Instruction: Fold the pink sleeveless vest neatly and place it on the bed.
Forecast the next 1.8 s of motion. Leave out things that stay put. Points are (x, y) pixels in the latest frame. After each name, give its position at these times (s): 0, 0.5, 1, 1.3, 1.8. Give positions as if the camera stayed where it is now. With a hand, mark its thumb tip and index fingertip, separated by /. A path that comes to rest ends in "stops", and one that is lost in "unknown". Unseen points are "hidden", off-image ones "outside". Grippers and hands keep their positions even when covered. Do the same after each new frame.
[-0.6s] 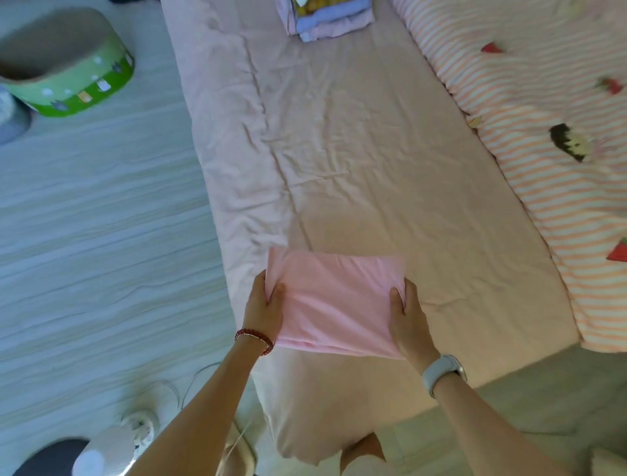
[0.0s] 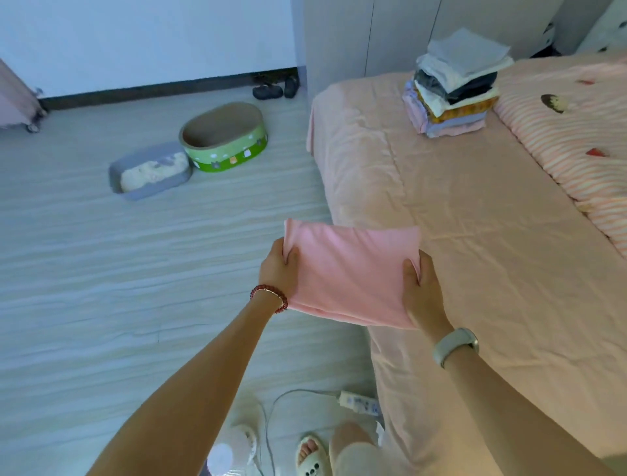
folded pink sleeveless vest: (352, 274) (326, 198) (375, 69) (423, 37) (460, 28)
left hand: (292, 248)/(291, 245) (270, 169)/(272, 177) (331, 43)/(334, 51) (390, 1)/(390, 7) outside/(446, 6)
right hand: (409, 260)/(411, 249) (370, 182)/(374, 171) (413, 55)/(421, 51) (461, 30)/(466, 28) (490, 28)/(491, 32)

